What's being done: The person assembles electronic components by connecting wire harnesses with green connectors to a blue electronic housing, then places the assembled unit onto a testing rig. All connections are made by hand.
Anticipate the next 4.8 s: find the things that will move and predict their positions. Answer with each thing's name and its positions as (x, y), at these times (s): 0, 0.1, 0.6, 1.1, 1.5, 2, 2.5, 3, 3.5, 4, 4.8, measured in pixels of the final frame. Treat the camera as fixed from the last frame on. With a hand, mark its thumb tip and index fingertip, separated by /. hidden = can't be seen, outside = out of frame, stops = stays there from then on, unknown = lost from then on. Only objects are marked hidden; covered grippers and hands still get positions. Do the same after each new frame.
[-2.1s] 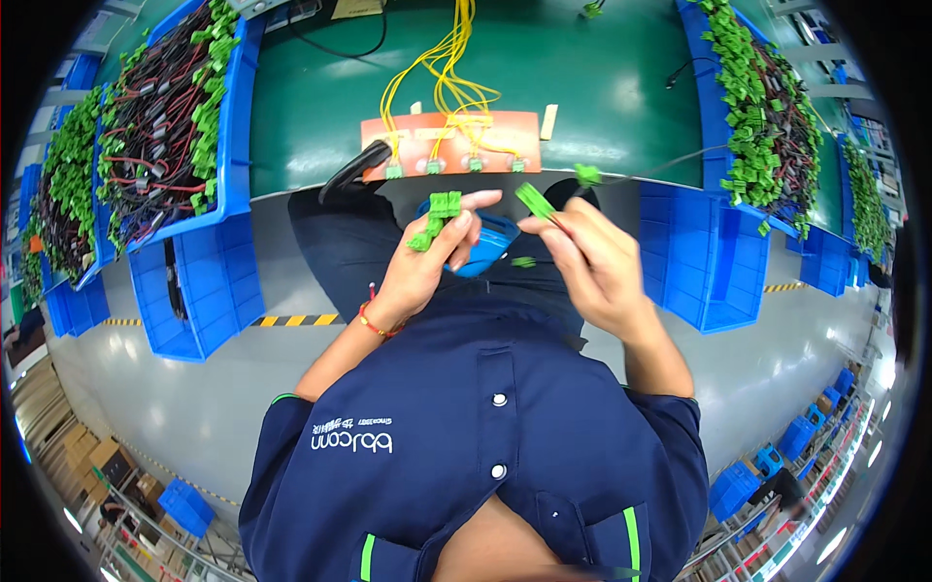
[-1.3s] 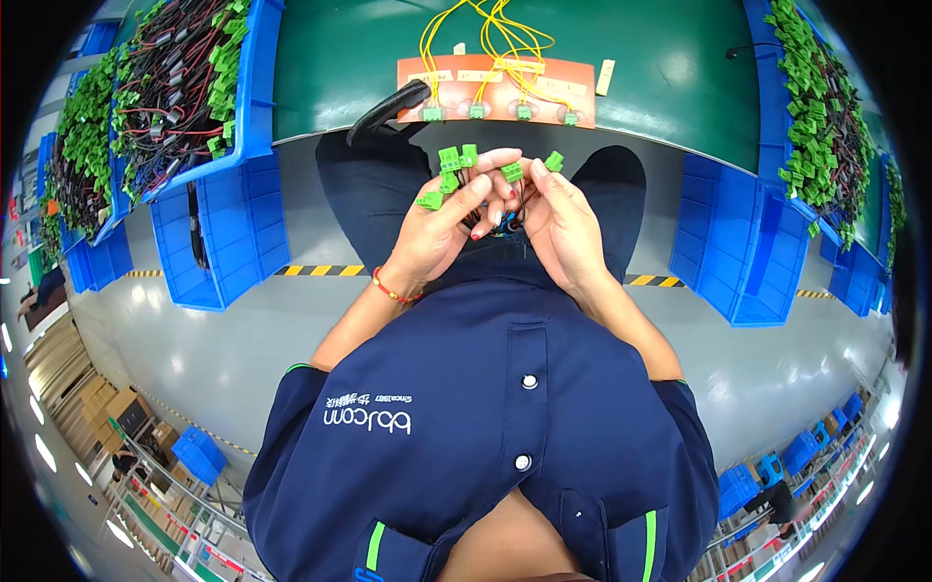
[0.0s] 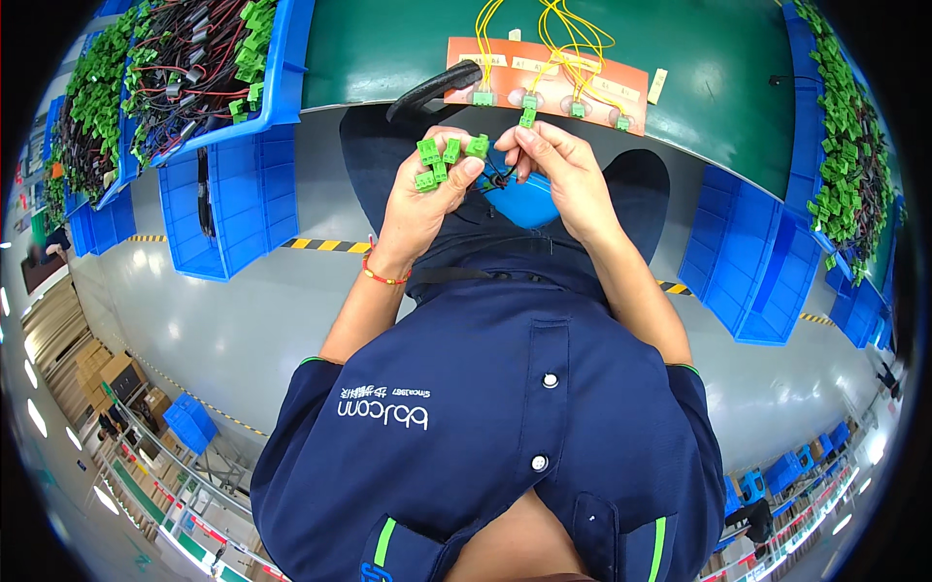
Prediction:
bunch of wire harnesses with green connectors: (435, 163) (431, 162) (436, 148) (446, 140) (456, 147) (431, 139) (394, 159) (516, 179) (463, 159) (473, 179) (520, 194)
red and black wire harness with green connectors: (498, 175) (494, 173) (506, 173) (504, 145) (530, 167) (530, 169) (532, 168) (553, 195) (524, 189) (532, 189) (563, 167)
left hand: (478, 157)/(477, 151) (472, 155)/(470, 153) (478, 140)/(482, 147) (485, 125)/(473, 137) (487, 133)/(475, 136) (479, 124)/(478, 126) (448, 131)/(451, 114) (565, 181)/(572, 164) (508, 142)/(514, 140) (519, 171)/(514, 170) (564, 189)/(565, 180)
right hand: (522, 134)/(500, 149) (524, 131)/(501, 148) (529, 127)/(503, 138) (493, 167)/(492, 131) (535, 190)/(536, 170) (614, 209)/(611, 196) (599, 177)/(582, 164) (583, 178)/(566, 199) (609, 151)/(572, 168) (582, 129)/(555, 154) (614, 150)/(591, 136)

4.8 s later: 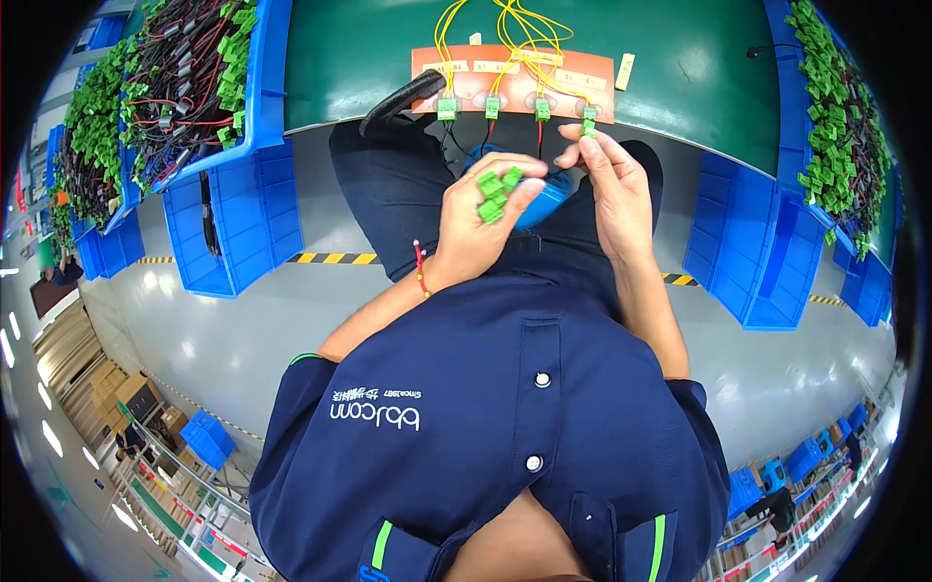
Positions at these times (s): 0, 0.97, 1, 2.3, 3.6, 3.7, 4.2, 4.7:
bunch of wire harnesses with green connectors: (495, 194) (461, 193) (462, 189) (439, 143) outside hidden hidden hidden
red and black wire harness with green connectors: (536, 163) (505, 157) (507, 157) (517, 204) hidden hidden hidden hidden
left hand: (538, 185)/(539, 176) (496, 193)/(505, 198) (493, 190)/(502, 195) (469, 121)/(485, 155) outside outside (195, 136)/(196, 104) (412, 134)/(431, 98)
right hand: (586, 141)/(563, 129) (557, 224)/(545, 218) (566, 224)/(554, 219) (555, 168)/(528, 187) (629, 201)/(617, 179) (725, 181)/(715, 155) (868, 147)/(867, 135) unknown

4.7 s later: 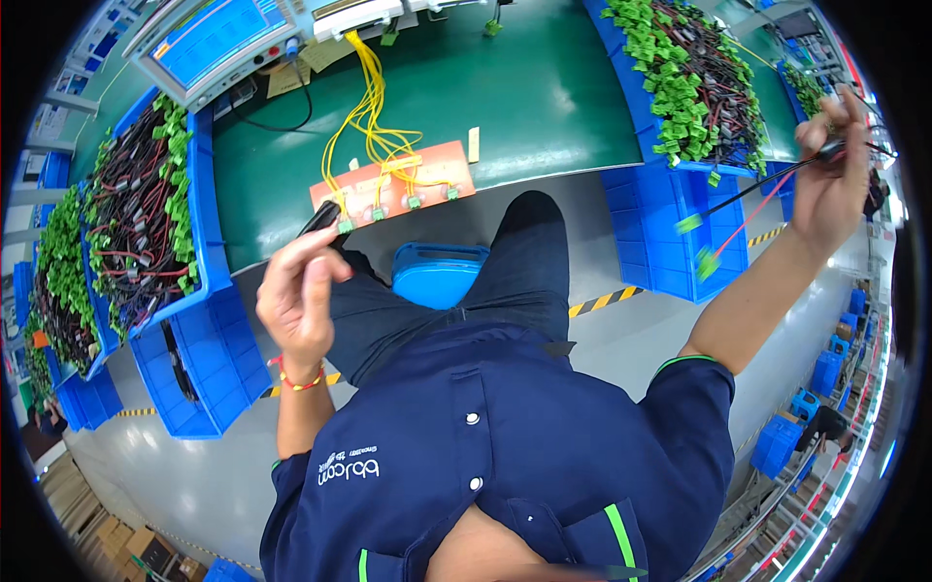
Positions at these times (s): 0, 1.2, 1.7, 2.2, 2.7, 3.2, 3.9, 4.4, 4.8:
red and black wire harness with green connectors: (815, 157) (419, 281) (417, 268) (424, 279) (428, 261) (394, 274) (388, 263) (409, 268) (412, 278)
left hand: (321, 258)/(326, 228) (399, 247)/(415, 244) (385, 237)/(405, 250) (384, 237)/(383, 247) (379, 227)/(395, 227) (373, 259)/(390, 253) (362, 239)/(372, 241) (400, 265)/(410, 255) (396, 272)/(407, 270)
right hand: (860, 136)/(833, 83) (526, 224)/(486, 233) (472, 279)/(480, 300) (424, 272)/(421, 254) (430, 259)/(436, 254) (408, 287)/(406, 275) (413, 292)/(409, 293) (438, 273)/(415, 277) (483, 227)/(464, 218)

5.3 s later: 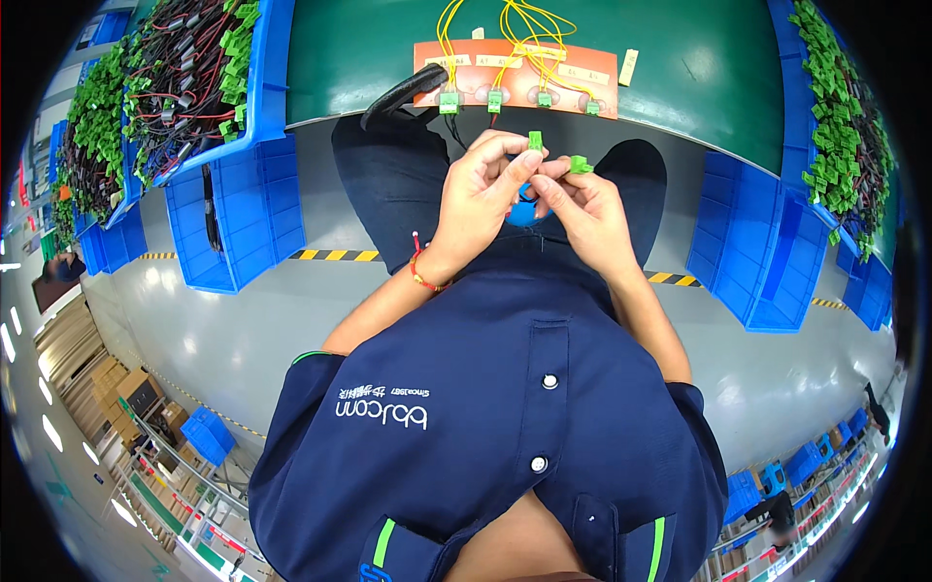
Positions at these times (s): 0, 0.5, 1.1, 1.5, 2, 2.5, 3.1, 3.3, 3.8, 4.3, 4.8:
red and black wire harness with green connectors: (527, 186) (550, 168) (545, 164) (544, 161) (503, 172) (503, 156) (513, 164) (510, 160) (527, 174) (508, 235) (443, 176)
left hand: (530, 157)/(537, 152) (544, 121)/(560, 136) (545, 121)/(547, 123) (541, 137)/(552, 138) (478, 166)/(470, 166) (546, 203)/(557, 220) (515, 182)/(526, 191) (473, 176)/(471, 153) (487, 122)/(506, 128) (489, 181)/(507, 191) (477, 154)/(512, 172)
right hand: (539, 184)/(528, 178) (593, 173)/(570, 162) (605, 171)/(567, 159) (601, 162)/(568, 138) (589, 138)/(563, 146) (580, 138)/(556, 124) (604, 188)/(569, 190) (572, 180)/(541, 187) (594, 152)/(577, 139) (635, 228)/(623, 197) unknown

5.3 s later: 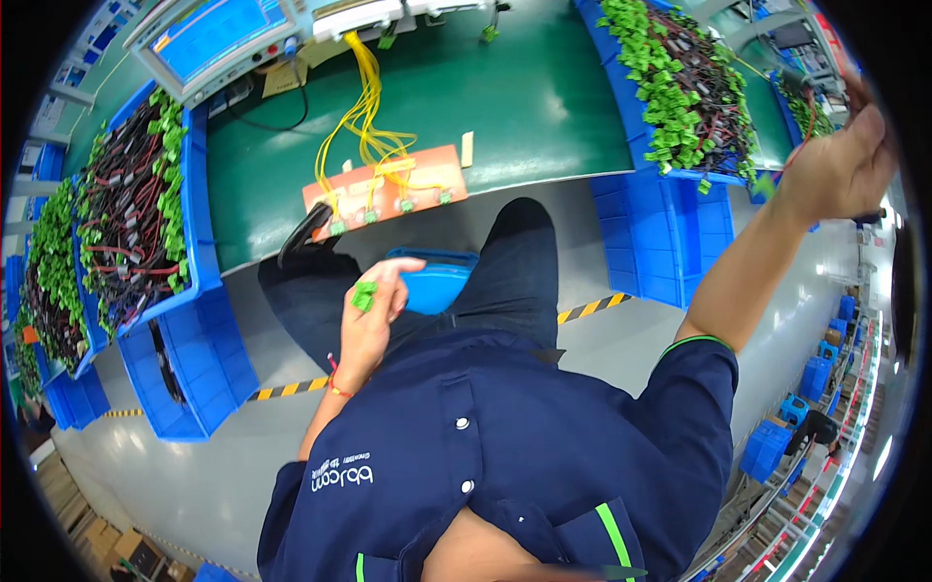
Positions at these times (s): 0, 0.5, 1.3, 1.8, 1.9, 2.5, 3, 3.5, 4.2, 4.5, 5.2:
red and black wire harness with green connectors: (364, 297) (386, 269) (329, 269) (335, 266) (333, 265) (335, 277) (385, 276) (366, 280) (418, 294) (387, 283) (383, 289)
red and black wire harness with green connectors: (612, 155) (467, 308) (386, 275) (397, 257) (393, 256) (382, 266) (398, 259) (409, 265) (413, 262) (402, 254) (400, 261)
left hand: (392, 266)/(419, 265) (420, 247)/(433, 230) (338, 242)/(374, 235) (335, 241)/(372, 220) (333, 241)/(370, 224) (353, 254)/(365, 248) (409, 267)/(406, 264) (390, 258)/(411, 268) (442, 270)/(445, 267) (413, 255)/(432, 263) (415, 272)/(429, 300)

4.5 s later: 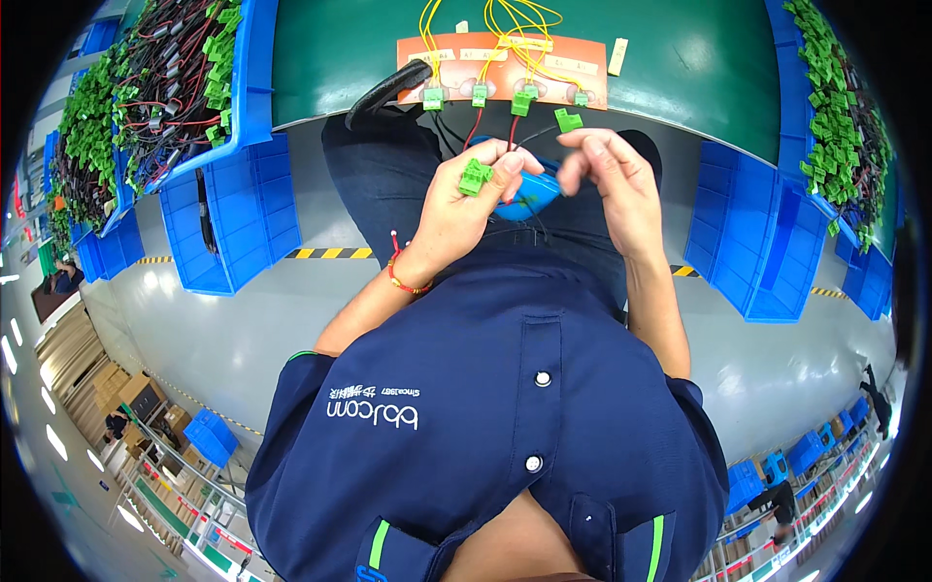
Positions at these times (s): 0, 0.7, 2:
red and black wire harness with green connectors: (475, 179) (468, 185) (510, 208)
left hand: (518, 156)/(535, 172) (513, 177)/(519, 213) (529, 179)/(530, 170)
right hand: (584, 150)/(561, 143) (543, 142)/(504, 131) (546, 147)/(533, 128)

